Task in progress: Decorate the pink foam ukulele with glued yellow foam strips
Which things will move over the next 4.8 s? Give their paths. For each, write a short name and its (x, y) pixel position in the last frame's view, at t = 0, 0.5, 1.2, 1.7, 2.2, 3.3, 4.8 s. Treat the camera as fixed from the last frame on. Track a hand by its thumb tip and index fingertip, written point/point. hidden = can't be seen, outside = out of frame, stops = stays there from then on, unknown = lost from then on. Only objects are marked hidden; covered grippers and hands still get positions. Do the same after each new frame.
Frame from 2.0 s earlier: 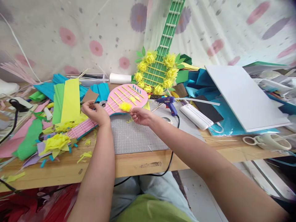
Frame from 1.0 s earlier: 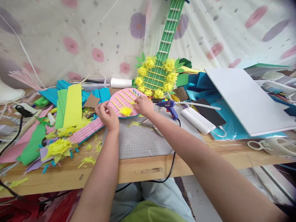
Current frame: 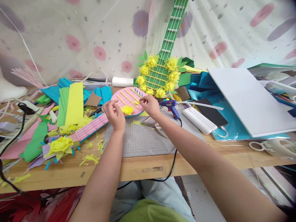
small yellow foam strip: (138, 102) (150, 112) (145, 113) (145, 113) (144, 113) (148, 113) (129, 111)
left hand: (114, 103)/(118, 101) (150, 110)/(153, 113) (148, 114)/(146, 113) (148, 113)/(146, 114) (145, 113)/(143, 113) (145, 113)/(144, 114) (134, 105)/(125, 103)
right hand: (141, 101)/(139, 101) (154, 114)/(150, 113) (168, 110)/(174, 115) (166, 108)/(169, 108) (167, 111)/(168, 116) (162, 113)/(166, 119) (168, 114)/(175, 113)

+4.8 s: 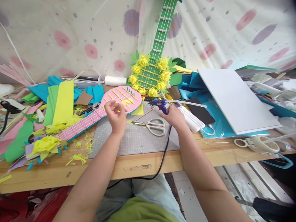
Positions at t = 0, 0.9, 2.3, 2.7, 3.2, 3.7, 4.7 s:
small yellow foam strip: (118, 110) (114, 114) (113, 112) (112, 112) (112, 111) hidden hidden
left hand: (123, 104)/(114, 102) (115, 115)/(108, 113) (116, 113)/(111, 110) (112, 112)/(110, 109) (108, 111)/(109, 107) (100, 109)/(97, 107) (105, 109)/(106, 109)
right hand: (158, 113)/(166, 112) (156, 111)/(159, 115) (157, 109)/(160, 115) (157, 109)/(161, 115) (157, 109)/(160, 115) (153, 109)/(157, 115) (134, 98)/(134, 101)

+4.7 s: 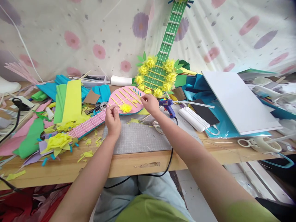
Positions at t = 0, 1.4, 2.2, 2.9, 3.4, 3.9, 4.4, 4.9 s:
blue hot glue gun: (167, 104) (165, 104) (157, 114) (156, 114) (156, 113) (156, 114) (155, 114) (158, 113)
small yellow foam strip: (139, 99) (138, 119) (136, 119) (137, 119) (137, 119) (137, 119) (137, 119) (120, 115)
left hand: (115, 108)/(116, 108) (138, 119)/(134, 118) (137, 118)/(132, 117) (138, 118)/(133, 118) (139, 118)/(133, 118) (138, 118)/(133, 117) (138, 118)/(133, 118) (122, 115)/(115, 115)
right hand: (142, 98)/(141, 101) (163, 107)/(166, 107) (153, 118)/(153, 118) (152, 119)/(156, 121) (152, 118)/(156, 121) (152, 119)/(155, 120) (151, 119)/(153, 120) (153, 117)/(155, 118)

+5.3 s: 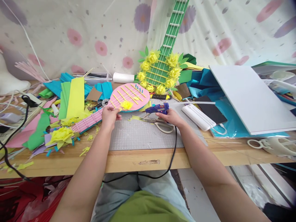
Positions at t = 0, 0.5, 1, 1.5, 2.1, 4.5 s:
blue hot glue gun: (159, 109) (160, 108) (159, 109) (159, 109) (160, 108) (169, 100)
left hand: (121, 109)/(113, 108) (121, 108)/(113, 106) (123, 108)/(114, 106) (122, 106)/(117, 105) (120, 102)/(120, 102) unknown
right hand: (155, 114)/(161, 117) (155, 113)/(159, 116) (155, 113)/(159, 116) (156, 113)/(158, 116) (156, 112)/(159, 114) (164, 103)/(166, 109)

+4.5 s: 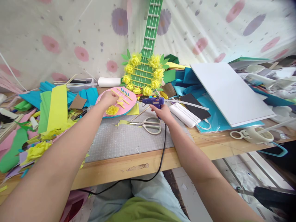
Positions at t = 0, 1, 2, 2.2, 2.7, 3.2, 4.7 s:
blue hot glue gun: (154, 102) (151, 108) (151, 109) (151, 109) (162, 101) (161, 103) (161, 103)
small yellow foam strip: hidden (133, 116) (134, 116) (134, 115) (132, 114) (113, 107) (105, 113)
right hand: (149, 105)/(152, 111) (147, 113)/(150, 114) (147, 113)/(150, 114) (147, 113)/(150, 114) (157, 104)/(159, 107) (158, 106)/(161, 107) (157, 107)/(161, 106)

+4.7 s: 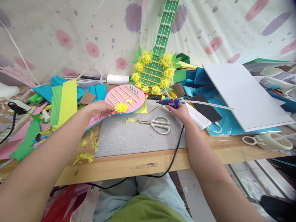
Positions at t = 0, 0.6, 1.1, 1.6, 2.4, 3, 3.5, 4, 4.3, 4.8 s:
blue hot glue gun: (170, 102) (170, 103) (169, 103) (169, 102) (173, 100) (168, 101) (168, 101) (168, 98) (162, 101) (160, 101)
small yellow foam strip: (129, 101) (129, 101) (129, 101) (130, 100) (153, 108) (143, 103) (137, 97) (155, 113) (152, 114) (150, 112)
left hand: (117, 110)/(116, 110) (117, 106)/(115, 108) (118, 94)/(113, 94) (130, 104)/(127, 97) (152, 110)/(149, 110) (142, 104)/(141, 106) (136, 100)/(135, 102) (157, 115)/(155, 119) (154, 118)/(152, 121) (151, 112)/(149, 114)
right hand: (167, 106)/(170, 106) (167, 106)/(169, 108) (166, 106)/(169, 107) (166, 105)/(169, 106) (168, 103)/(171, 107) (163, 104)/(165, 108) (163, 104)/(165, 108) (159, 106)/(161, 104) (154, 112)/(156, 108) (152, 110)/(154, 108)

